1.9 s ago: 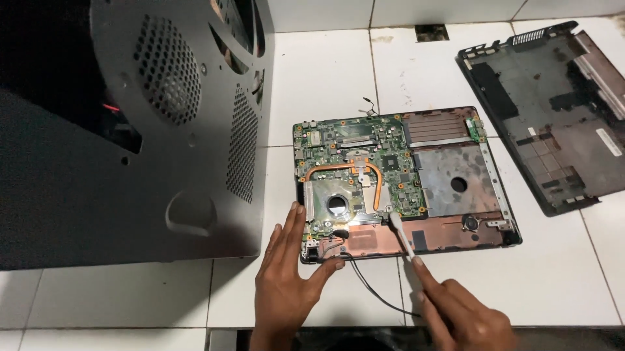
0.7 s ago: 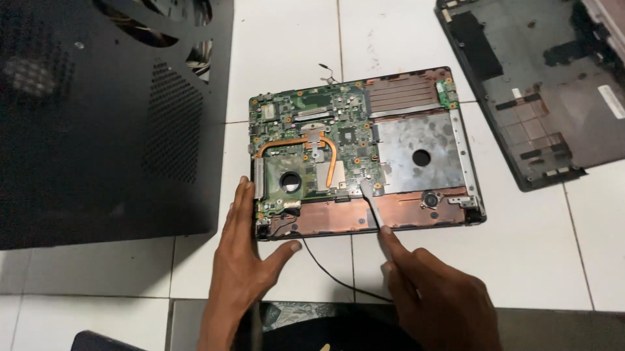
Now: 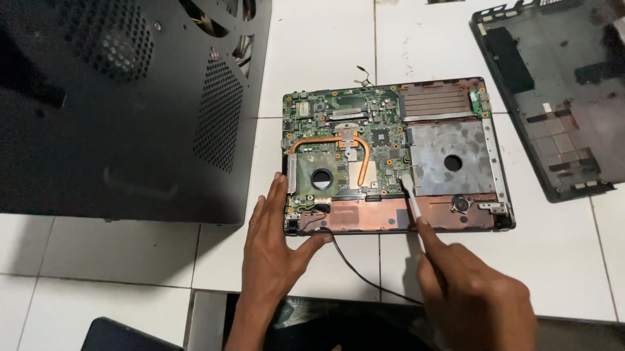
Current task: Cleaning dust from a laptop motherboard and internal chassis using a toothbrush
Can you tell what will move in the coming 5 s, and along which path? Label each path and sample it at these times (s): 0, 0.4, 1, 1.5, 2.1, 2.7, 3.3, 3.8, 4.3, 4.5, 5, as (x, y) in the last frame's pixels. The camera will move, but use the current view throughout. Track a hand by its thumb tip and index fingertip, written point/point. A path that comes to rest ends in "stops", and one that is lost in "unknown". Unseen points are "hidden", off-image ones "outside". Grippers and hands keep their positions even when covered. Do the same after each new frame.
white and purple toothbrush: (417, 214) (411, 157) (412, 149) (321, 234) (307, 242) (302, 193) (298, 177) (285, 199) (296, 201) (307, 190) (381, 228)
left hand: (331, 236)/(285, 179) (332, 237)/(283, 178) (331, 235)/(284, 178) (318, 236)/(282, 177) (320, 235)/(282, 179) (308, 230)/(282, 187) (284, 221)/(281, 191) (288, 216)/(282, 193) (294, 221)/(282, 193) (305, 224)/(281, 193) (324, 236)/(281, 190)
right hand: (440, 255)/(423, 214) (408, 208)/(412, 169) (413, 189)/(411, 155) (335, 283)/(324, 236) (341, 275)/(313, 245) (317, 232)/(307, 199) (299, 226)/(300, 184) (297, 241)/(288, 203) (301, 244)/(298, 205) (302, 237)/(305, 194) (394, 271)/(388, 234)

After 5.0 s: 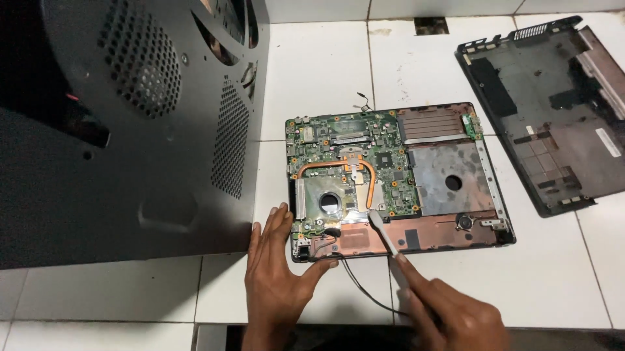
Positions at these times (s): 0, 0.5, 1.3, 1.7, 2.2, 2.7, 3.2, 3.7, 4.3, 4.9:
white and purple toothbrush: (394, 251) (405, 249) (421, 234) (420, 229) (414, 198) (410, 197) (413, 191) (402, 134) (473, 214) (478, 266)
right hand: (410, 293)/(401, 256) (414, 295)/(413, 255) (433, 278)/(428, 240) (437, 277)/(429, 235) (413, 243)/(412, 203) (410, 242)/(409, 203) (414, 236)/(413, 196) (404, 166)/(402, 151) (487, 264)/(480, 223) (476, 310)/(482, 271)

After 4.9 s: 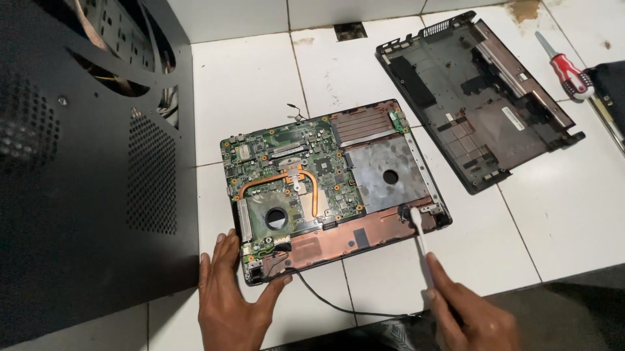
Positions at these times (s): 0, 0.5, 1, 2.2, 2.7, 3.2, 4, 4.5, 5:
white and purple toothbrush: (425, 253) (446, 262) (431, 276) (293, 300) (284, 290) (277, 300) (330, 250) (368, 240) (366, 221)
left hand: (288, 277)/(235, 242) (289, 277)/(235, 242) (290, 275)/(237, 238) (288, 274)/(239, 240) (290, 275)/(237, 240) (290, 275)/(239, 242) (282, 276)/(241, 241) (288, 277)/(238, 230) (289, 275)/(239, 229)
right hand: (429, 295)/(428, 257) (459, 301)/(449, 267) (447, 318)/(434, 275) (323, 334)/(300, 302) (305, 344)/(287, 292) outside/(280, 342) (353, 287)/(333, 257) (385, 284)/(375, 246) (384, 264)/(373, 226)

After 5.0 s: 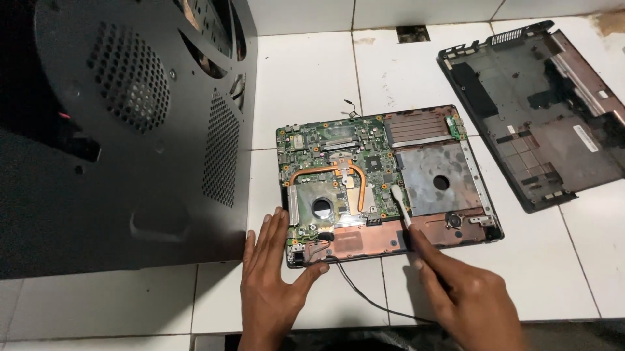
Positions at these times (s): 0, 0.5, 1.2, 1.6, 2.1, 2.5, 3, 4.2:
white and purple toothbrush: (408, 223) (403, 196) (389, 156) (385, 152) (372, 179) (370, 201) (336, 197) (298, 161)
right hand: (422, 269)/(415, 229) (412, 240)/(405, 198) (390, 190)/(391, 164) (388, 186)/(388, 158) (381, 215)/(374, 181) (367, 249)/(371, 205) (342, 241)/(336, 202) (311, 200)/(301, 164)

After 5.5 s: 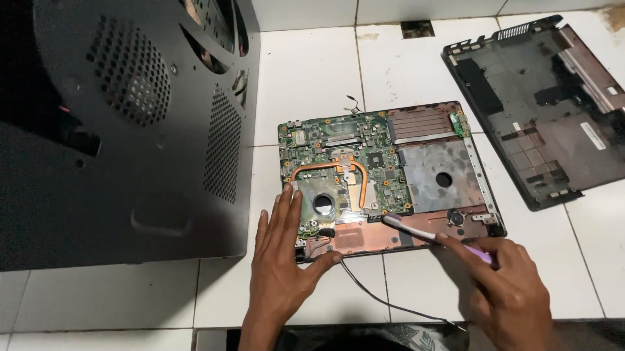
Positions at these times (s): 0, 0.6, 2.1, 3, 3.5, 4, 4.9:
white and purple toothbrush: (436, 238) (416, 239) (411, 211) (450, 224) (419, 232) (346, 249) (414, 241)
left hand: (341, 252)/(299, 191) (341, 252)/(300, 192) (341, 255)/(299, 194) (339, 251)/(299, 192) (341, 254)/(297, 192) (339, 261)/(284, 193) (335, 261)/(285, 192)
right hand: (480, 281)/(447, 236) (467, 280)/(424, 237) (437, 259)/(419, 211) (488, 280)/(465, 228) (449, 277)/(435, 236) (380, 285)/(353, 248) (453, 282)/(423, 248)

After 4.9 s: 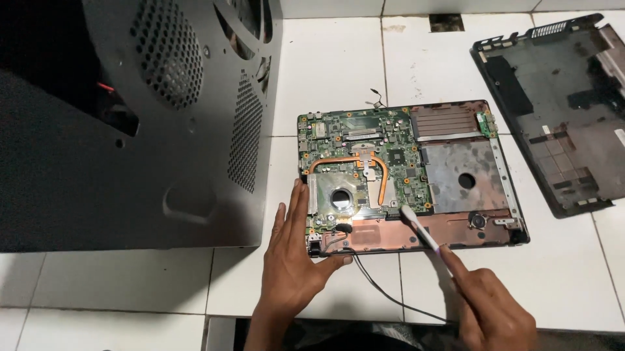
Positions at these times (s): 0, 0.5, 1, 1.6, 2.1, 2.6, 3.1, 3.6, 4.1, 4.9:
white and purple toothbrush: (433, 244) (448, 225) (448, 225) (503, 274) (583, 279) (546, 244) (531, 168) (514, 143) (513, 160) (519, 107)
right hand: (471, 288)/(443, 251) (482, 279)/(465, 227) (482, 278)/(466, 228) (545, 319)/(516, 273) (616, 341)/(599, 282) (579, 288)/(561, 244) (556, 217)/(545, 170) (530, 184)/(519, 145) (539, 194)/(524, 158) (570, 124)/(529, 102)

